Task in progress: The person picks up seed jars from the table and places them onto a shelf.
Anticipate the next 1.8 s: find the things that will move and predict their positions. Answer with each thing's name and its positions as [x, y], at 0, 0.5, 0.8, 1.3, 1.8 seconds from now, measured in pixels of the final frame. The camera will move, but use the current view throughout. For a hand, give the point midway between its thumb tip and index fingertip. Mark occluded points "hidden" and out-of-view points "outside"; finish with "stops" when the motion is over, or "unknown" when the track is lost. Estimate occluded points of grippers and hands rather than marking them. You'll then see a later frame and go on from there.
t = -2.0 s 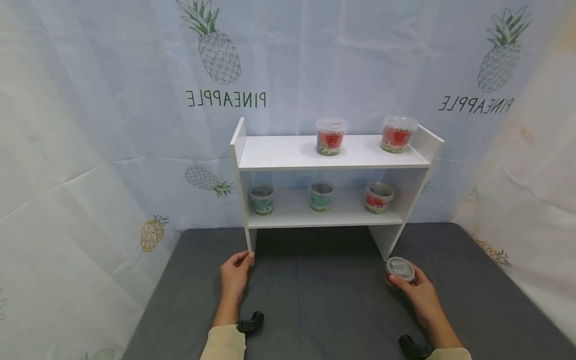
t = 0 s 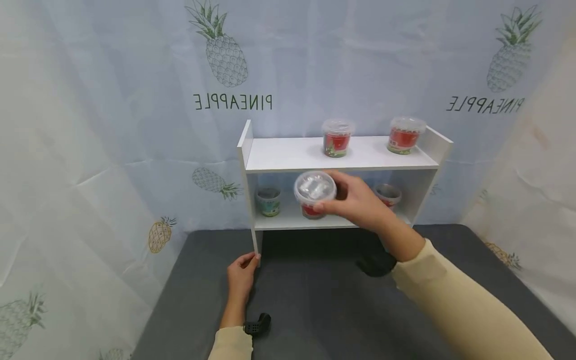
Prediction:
clear seed jar with red label: [315, 194] [277, 139] [266, 137] stops
right hand: [313, 192] [271, 130] [258, 129] [277, 125] unknown

